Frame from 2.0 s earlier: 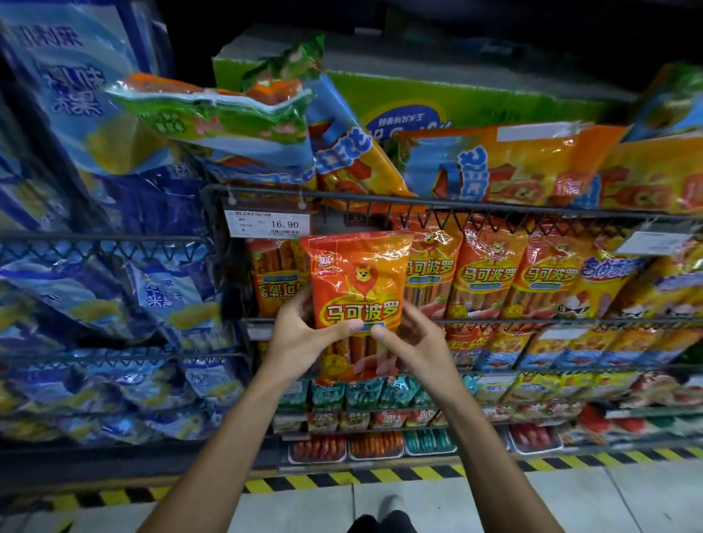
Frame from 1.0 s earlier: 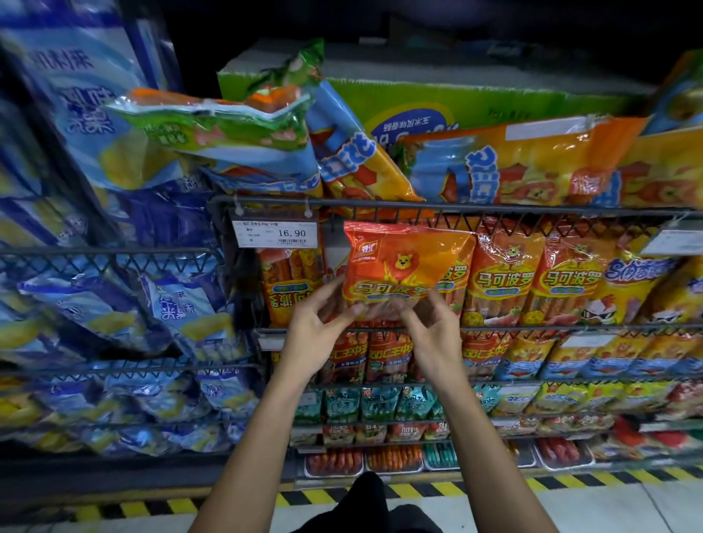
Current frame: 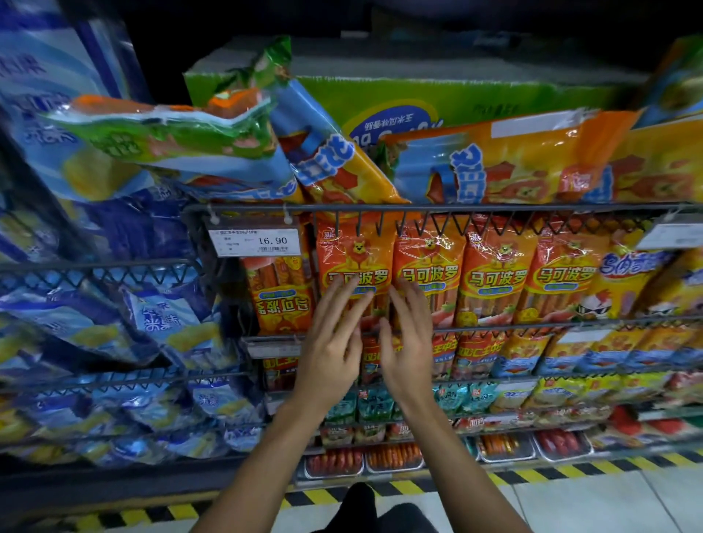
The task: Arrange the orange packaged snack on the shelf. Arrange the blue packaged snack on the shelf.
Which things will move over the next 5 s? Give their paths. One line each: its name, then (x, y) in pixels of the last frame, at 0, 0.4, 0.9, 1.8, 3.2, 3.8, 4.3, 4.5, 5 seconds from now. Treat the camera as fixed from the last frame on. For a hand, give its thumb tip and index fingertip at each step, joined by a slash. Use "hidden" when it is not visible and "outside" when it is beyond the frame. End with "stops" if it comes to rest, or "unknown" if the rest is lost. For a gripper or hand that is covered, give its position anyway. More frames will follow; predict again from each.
orange-red sausage pack: (281, 290) (281, 290) (281, 290) (278, 290) (233, 373) (318, 367) (323, 372) (315, 381) (303, 305)
left hand: (356, 323)/(363, 288) (387, 314)/(382, 268) (390, 315)/(385, 270) (279, 319)/(237, 273) (218, 409)/(199, 393) (249, 429)/(266, 386) (303, 420)/(290, 365) (310, 419)/(294, 370) (285, 339)/(271, 301)
right hand: (386, 317)/(393, 285) (402, 296)/(415, 261) (394, 302)/(415, 263) (275, 311)/(308, 256) (297, 397)/(332, 328) (341, 394)/(338, 373) (337, 391)/(345, 360) (324, 392)/(332, 351) (302, 336)/(322, 314)

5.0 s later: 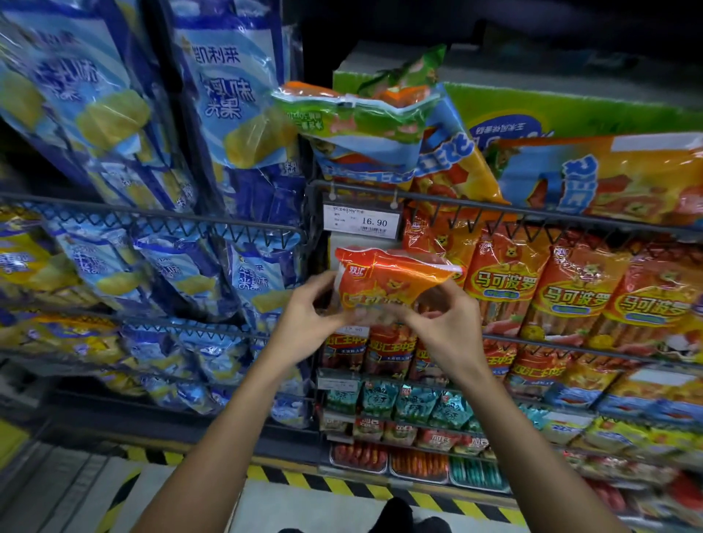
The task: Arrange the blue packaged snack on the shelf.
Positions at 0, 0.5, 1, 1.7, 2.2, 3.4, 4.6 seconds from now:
orange-red sausage pack: (384, 286) (376, 281) (377, 292) (370, 282) (363, 267) (360, 266) (362, 273)
left hand: (367, 312)/(358, 276) (355, 298)/(337, 265) (352, 303)/(336, 276) (349, 295)/(338, 290) (357, 314)/(346, 261) (374, 319)/(380, 282) (619, 196)/(639, 116)
right hand: (386, 310)/(407, 294) (374, 288)/(396, 285) (377, 302)/(400, 281) (385, 304)/(399, 283) (355, 311)/(389, 279) (393, 314)/(398, 282) outside

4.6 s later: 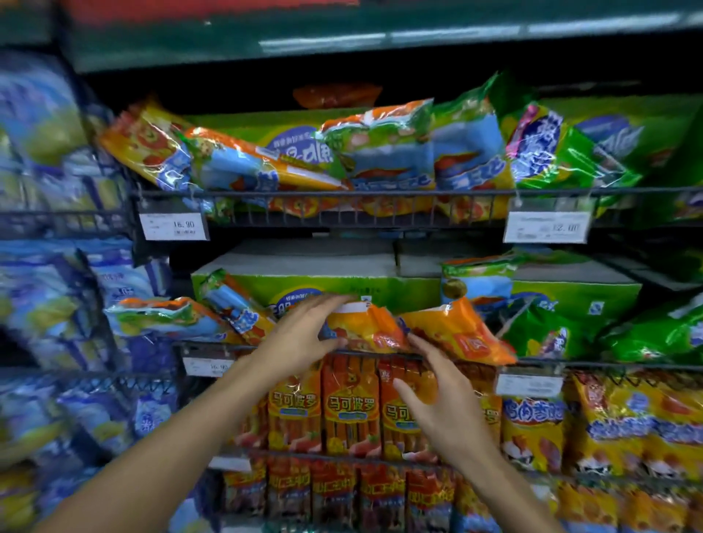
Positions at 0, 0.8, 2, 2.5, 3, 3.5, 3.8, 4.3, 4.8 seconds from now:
orange and blue lion snack pack: (362, 327) (326, 287) (334, 298) (328, 293) (319, 286) stops
orange and blue lion snack pack: (239, 310) (239, 310) (239, 310) (239, 310) (239, 310) (245, 309) (252, 301) (254, 296) (289, 309)
orange and blue lion snack pack: (170, 320) (170, 320) (170, 320) (170, 320) (170, 320) (159, 316) (160, 314) (154, 316) (154, 316)
left hand: (348, 340)/(351, 291) (307, 292)/(303, 273) (318, 306)/(304, 291) (326, 333)/(316, 285) (200, 387)/(212, 366) (162, 341)/(137, 322) (156, 337)/(156, 314) (74, 314)/(59, 287) (275, 323)/(286, 273)
right hand: (392, 376)/(409, 329) (329, 312)/(352, 296) (354, 316)/(367, 292) (346, 329)/(360, 287) (278, 367)/(281, 320) (238, 329)/(260, 295) (247, 329)/(266, 301) (281, 319)/(275, 276) (284, 308)/(277, 284)

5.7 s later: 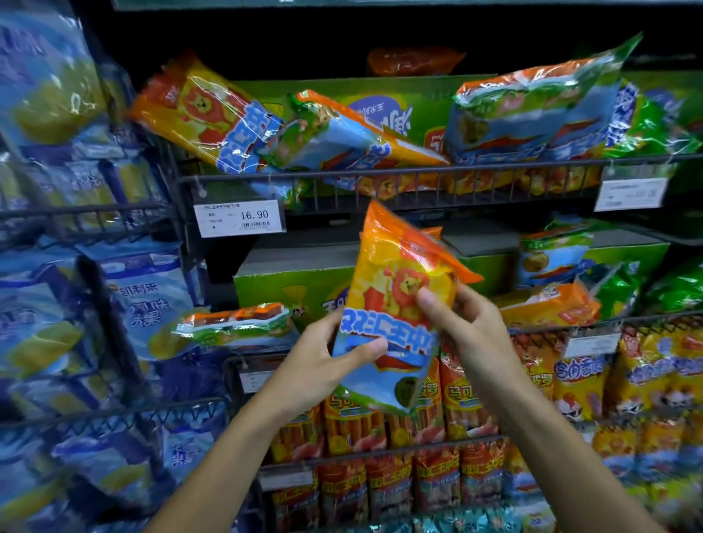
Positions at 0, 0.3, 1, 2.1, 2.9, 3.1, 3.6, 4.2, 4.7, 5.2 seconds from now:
orange and blue lion snack pack: (431, 234) (431, 234) (431, 234) (431, 234) (431, 234) (416, 280) (414, 273) (416, 279) (410, 283) (410, 283)
orange and blue lion snack pack: (398, 310) (391, 338) (374, 354) (349, 276) (345, 291) (340, 286) (339, 278) (342, 285) (318, 281) (318, 281)
orange and blue lion snack pack: (236, 327) (236, 327) (236, 327) (236, 327) (236, 327) (236, 327) (236, 327) (236, 327) (236, 327) (232, 312)
left hand: (383, 341)/(384, 315) (382, 369)/(383, 340) (367, 388)/(360, 350) (337, 294)/(301, 261) (336, 314)/(320, 275) (361, 339)/(357, 298) (377, 332)/(357, 288) (378, 346)/(365, 299) (215, 383)/(191, 348) (211, 334)/(194, 298)
right hand: (418, 300)/(410, 292) (417, 284)/(401, 305) (412, 272)/(398, 309) (360, 315)/(375, 277) (369, 329)/(381, 291) (374, 333)/(384, 294) (386, 331)/(387, 292) (387, 328)/(392, 286) (285, 372)/(297, 308) (267, 331)/(281, 301)

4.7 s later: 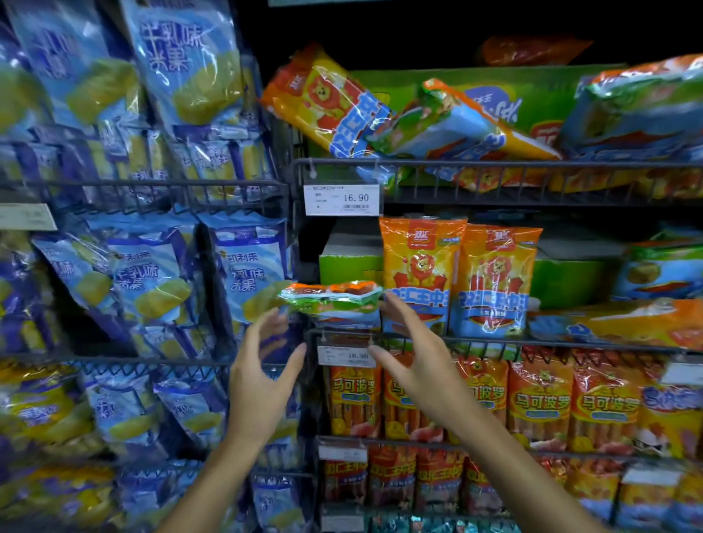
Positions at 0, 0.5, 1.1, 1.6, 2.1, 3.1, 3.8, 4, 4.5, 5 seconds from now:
orange and blue lion snack pack: (333, 303) (330, 286) (297, 269) (362, 367) (392, 357) (362, 269) (367, 293) (357, 289) (347, 278) (341, 271)
left hand: (305, 349)/(286, 314) (314, 302)/(301, 268) (252, 280)/(239, 271) (296, 390)/(304, 367) (369, 384)/(369, 343) (349, 292)/(343, 267) (339, 312)/(328, 287) (328, 301)/(320, 286) (324, 304)/(307, 274) (362, 321)/(363, 280)
right hand: (370, 348)/(385, 290) (358, 307)/(370, 282) (342, 360)/(374, 319) (386, 393)/(380, 384) (410, 366)/(429, 333) (370, 309)/(392, 277) (378, 325)/(394, 302) (374, 313)/(388, 295) (374, 318)/(385, 288) (372, 317)/(393, 277)

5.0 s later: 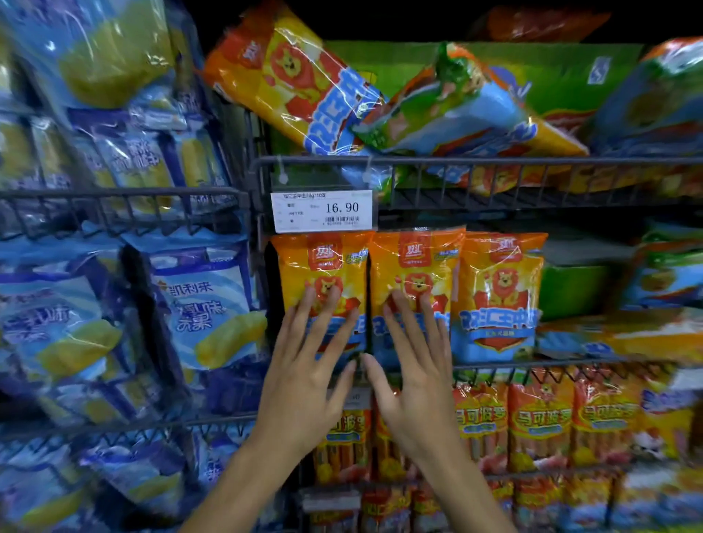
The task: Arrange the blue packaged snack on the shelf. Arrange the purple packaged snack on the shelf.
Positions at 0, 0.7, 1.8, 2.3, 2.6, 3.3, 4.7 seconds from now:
orange and blue lion snack pack: (626, 336) (626, 336) (597, 297) (643, 321) (607, 385) (615, 392) (574, 300)
left hand: (353, 357)/(350, 307) (529, 388)/(530, 341) (652, 324)/(625, 295) outside/(691, 300) outside/(657, 394) (659, 415)/(627, 398) (577, 325)/(561, 279)
right hand: (366, 354)/(387, 302) (587, 410)/(589, 365) (662, 361)/(658, 308) outside/(693, 314) (685, 410)/(655, 375) (680, 410)/(675, 392) (611, 326)/(612, 315)

